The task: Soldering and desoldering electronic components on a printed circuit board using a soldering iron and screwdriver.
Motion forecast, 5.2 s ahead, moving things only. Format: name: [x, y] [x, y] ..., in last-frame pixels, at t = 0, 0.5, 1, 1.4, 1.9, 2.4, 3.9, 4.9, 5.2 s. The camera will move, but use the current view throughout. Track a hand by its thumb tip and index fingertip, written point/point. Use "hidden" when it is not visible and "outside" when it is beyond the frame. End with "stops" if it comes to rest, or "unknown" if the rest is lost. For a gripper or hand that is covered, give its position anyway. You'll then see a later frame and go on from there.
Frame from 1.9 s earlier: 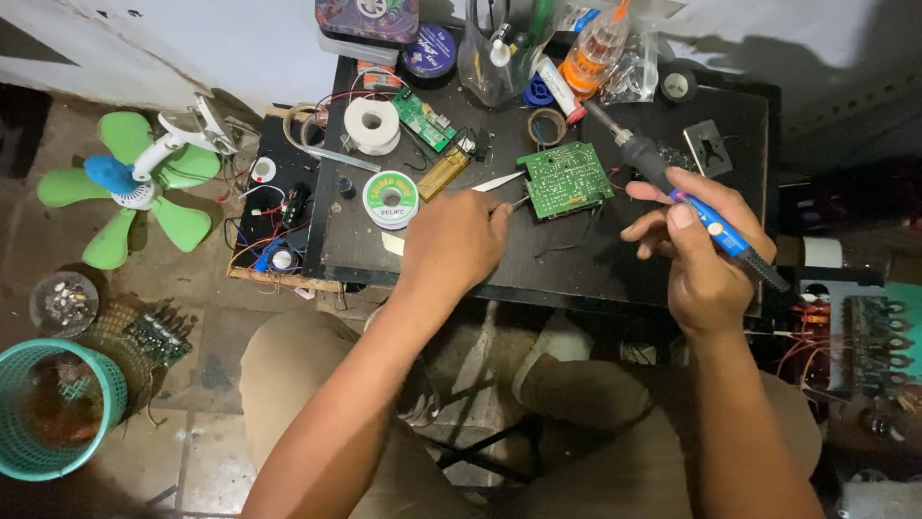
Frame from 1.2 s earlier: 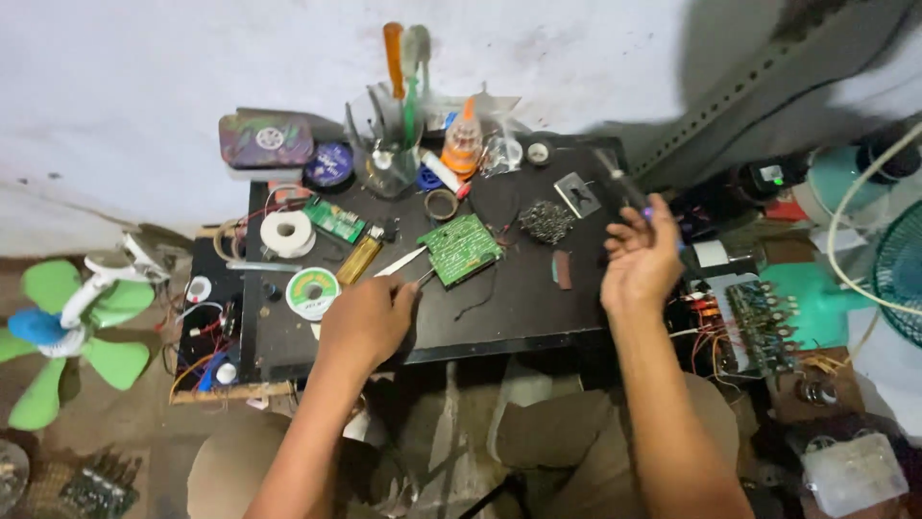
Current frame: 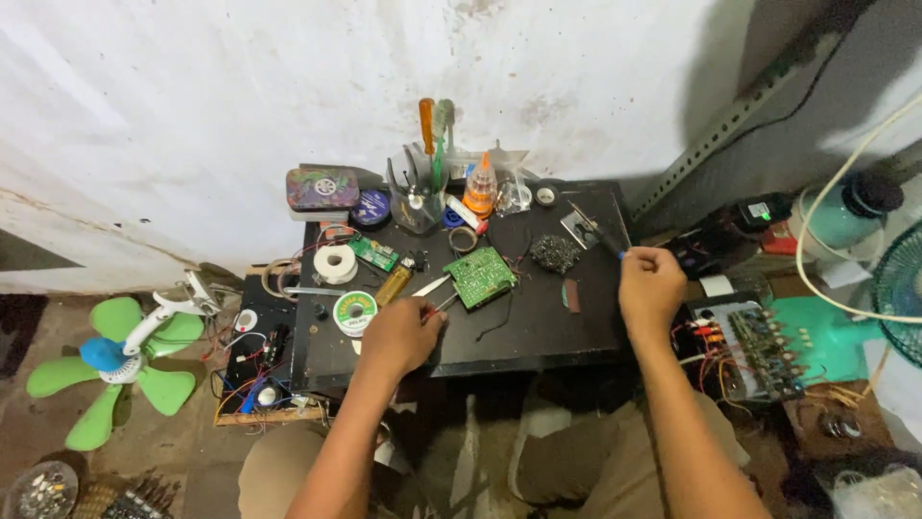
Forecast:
purple-handled screwdriver: [435, 310] [427, 301] [438, 267] [428, 259] [433, 258] [432, 257] [379, 299] [395, 286] [392, 278]
left hand: [443, 320]/[435, 319] [445, 308]/[444, 290] [455, 269]/[461, 254] [444, 258]/[455, 258] [447, 258]/[455, 264] [443, 256]/[453, 262] [393, 303]/[411, 296] [411, 286]/[422, 283] [404, 280]/[419, 280]
right hand: [630, 261]/[626, 257] [485, 291]/[478, 284] [499, 267]/[493, 267] [496, 274]/[490, 274] [497, 278]/[489, 283] [496, 280]/[488, 285] stops

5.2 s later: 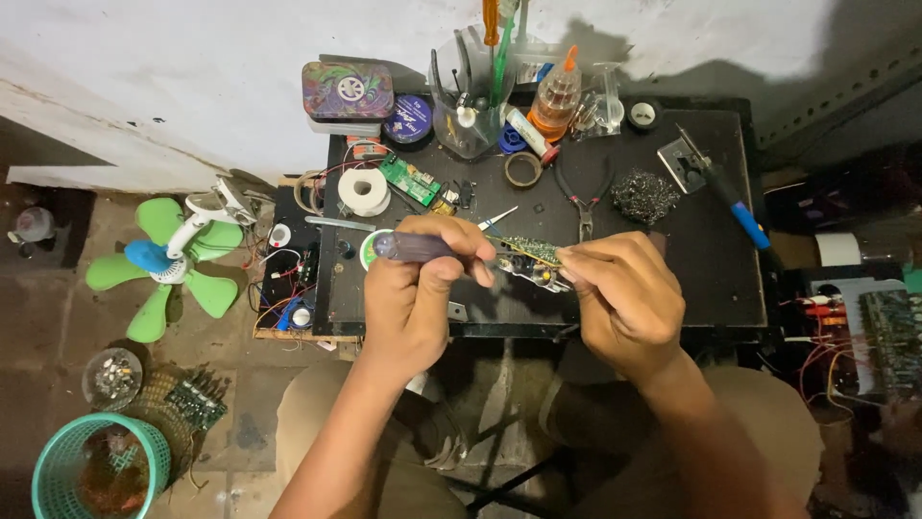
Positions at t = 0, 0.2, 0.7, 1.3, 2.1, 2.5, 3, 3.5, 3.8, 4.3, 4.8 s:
blue and black soldering iron: [726, 192] [726, 192] [726, 192] [726, 192] [726, 192] [726, 192] [726, 192] [726, 192] [726, 192] [726, 195] [743, 199]
green circuit board with metal heatsink: [534, 259] [537, 255] [548, 242] [544, 239] [554, 245] [553, 250] [553, 249] [557, 249] stops
purple-handled screwdriver: [429, 249] [434, 242] [433, 251] [455, 259] [470, 278] [491, 281] [494, 276] [500, 272] stops
left hand: [446, 258]/[468, 252] [451, 249]/[473, 250] [449, 252]/[475, 249] [472, 259]/[490, 252] [489, 283]/[505, 265] [498, 282]/[500, 269] [490, 281]/[499, 274] [499, 278]/[501, 265] [500, 280]/[504, 265] [500, 282]/[502, 266] [500, 290]/[510, 264]
right hand: [567, 257]/[557, 262] [572, 255]/[559, 264] [582, 245]/[572, 248] [575, 244]/[564, 242] [546, 259]/[545, 267] [531, 275]/[536, 284] [537, 275]/[535, 282] [536, 273]/[533, 282] [526, 279]/[533, 277] [766, 208]/[723, 218] [769, 215]/[753, 222]

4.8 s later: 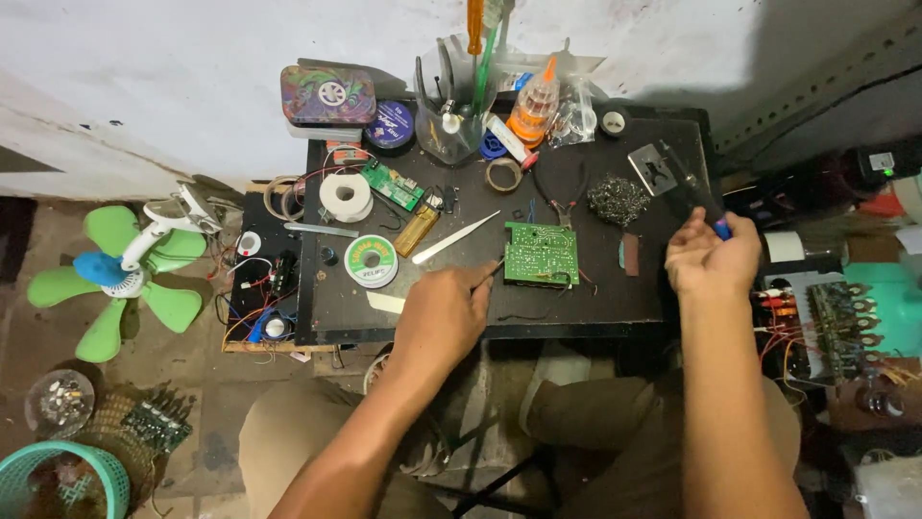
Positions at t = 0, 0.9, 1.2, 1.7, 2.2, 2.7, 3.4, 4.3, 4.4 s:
blue and black soldering iron: [703, 199] [627, 256] [621, 256] [619, 260] [623, 264] [618, 259] [617, 257] [636, 255] [634, 254]
right hand: [726, 213]/[712, 220] [630, 245]/[616, 257] [622, 244]/[608, 254] [624, 254]/[609, 262] [630, 254]/[611, 264] [624, 250]/[609, 261] [626, 247]/[613, 263] [642, 246]/[626, 254] [638, 248]/[624, 252]

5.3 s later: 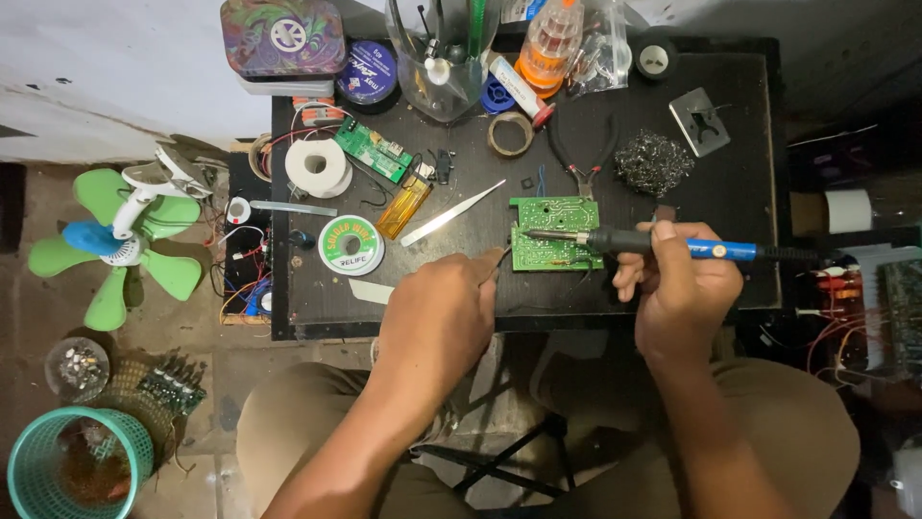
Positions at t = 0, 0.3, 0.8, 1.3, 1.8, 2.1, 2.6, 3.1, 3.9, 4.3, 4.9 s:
blue and black soldering iron: [654, 242] [650, 242] [650, 244] [661, 240] [653, 236] [655, 235] [655, 236] [657, 235] [661, 233] [745, 234] [856, 238]
left hand: [488, 283]/[488, 284] [492, 278]/[483, 289] [499, 284]/[484, 290] [497, 287]/[486, 297] [496, 282]/[485, 291] [498, 284]/[487, 293] [491, 287]/[492, 286] [495, 283]/[490, 283] [493, 286]/[493, 276] [490, 287]/[484, 279] [491, 262]/[479, 248]
right hand: [656, 228]/[640, 231] [655, 226]/[636, 235] [656, 227]/[636, 238] [671, 221]/[648, 235] [663, 216]/[646, 234] [664, 214]/[649, 231] [663, 215]/[647, 234] [666, 214]/[652, 234] [673, 214]/[655, 235] [765, 217]/[726, 228] [876, 222]/[833, 223]

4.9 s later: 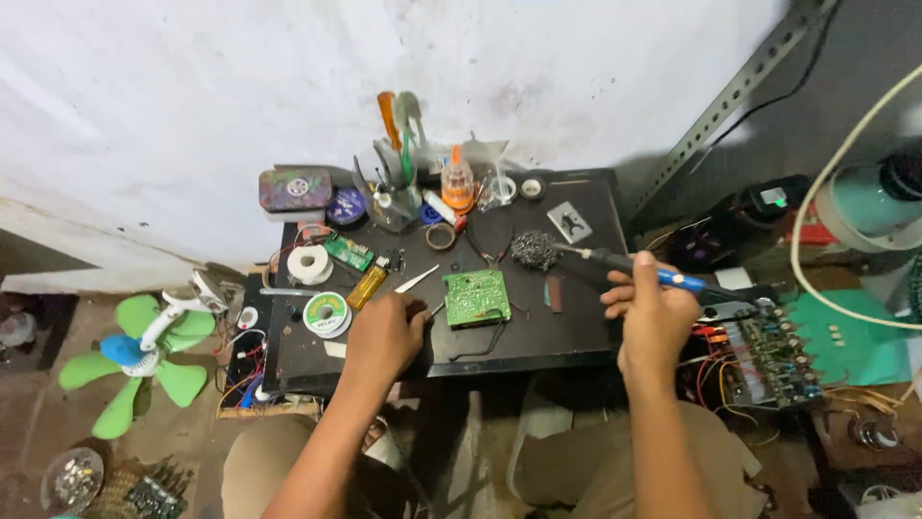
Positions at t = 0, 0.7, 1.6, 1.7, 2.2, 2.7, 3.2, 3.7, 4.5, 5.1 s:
blue and black soldering iron: [641, 270] [709, 268] [620, 274] [621, 273] [633, 269] [610, 267] [592, 268] [625, 263] [604, 264] [596, 263]
purple-handled screwdriver: [429, 314] [373, 319] stops
steel wool ball: [534, 249] [537, 242] [499, 270] [501, 270] [495, 269] [494, 271] [492, 278] [489, 270] stops
left hand: [425, 318]/[418, 310] [531, 260]/[541, 219] [483, 284]/[501, 245] [487, 286]/[505, 247] [476, 282]/[497, 241] [475, 281]/[496, 244] [483, 284]/[504, 251] [470, 278]/[492, 238] [475, 281]/[497, 244] [477, 280]/[501, 243]
right hand: [644, 258]/[629, 263] [706, 260]/[665, 267] [639, 269]/[612, 275] [646, 271]/[617, 274] [668, 270]/[634, 271] [645, 264]/[616, 272] [624, 266]/[598, 274] [668, 260]/[635, 267] [639, 265]/[613, 270] [637, 263]/[611, 270]

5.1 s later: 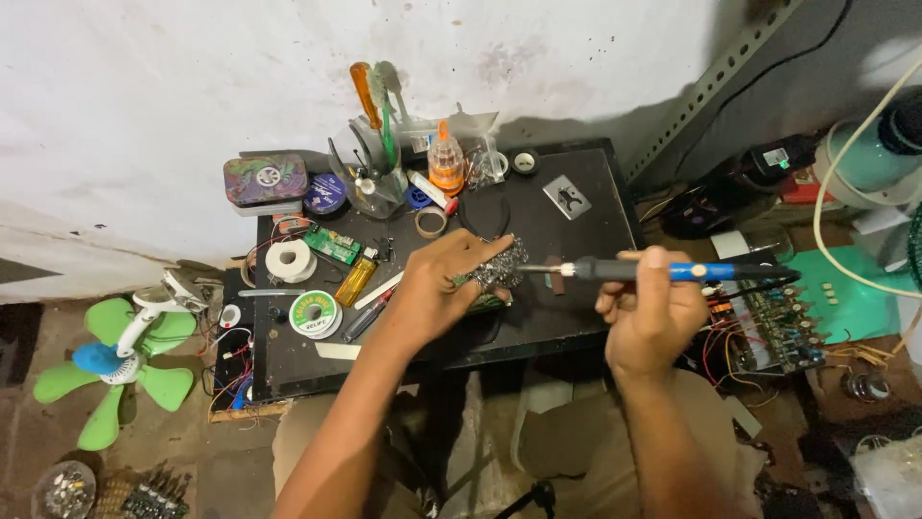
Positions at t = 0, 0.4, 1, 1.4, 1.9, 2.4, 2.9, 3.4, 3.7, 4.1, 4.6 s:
blue and black soldering iron: [640, 271] [672, 249] [602, 226] [591, 227] [595, 230] [568, 259] stops
green circuit board with metal heatsink: [486, 297] [486, 297] [486, 297] [484, 298] [488, 295] [430, 271] [398, 262] [414, 276] [416, 278] [432, 278] [342, 265]
steel wool ball: [498, 264] [493, 243] [520, 244] stops
small black electronic component: hidden hidden hidden hidden hidden hidden hidden hidden hidden [457, 309] [489, 267]
left hand: [481, 276]/[507, 236] [482, 273]/[494, 216] [490, 248]/[494, 215] [486, 322]/[489, 253] [491, 316]/[497, 249] [463, 258]/[448, 210] [387, 229]/[433, 225] [409, 229]/[457, 218] [414, 232]/[453, 221] [436, 235]/[459, 226] [308, 224]/[351, 205]
right hand: [654, 251]/[625, 259] [683, 235]/[652, 234] [619, 223]/[608, 220] [616, 227]/[601, 234] [617, 226]/[595, 232] [595, 242]/[580, 244] [434, 319]/[441, 301] [449, 312]/[449, 293] [450, 315]/[450, 296] [454, 315]/[461, 297] [497, 282]/[498, 265]

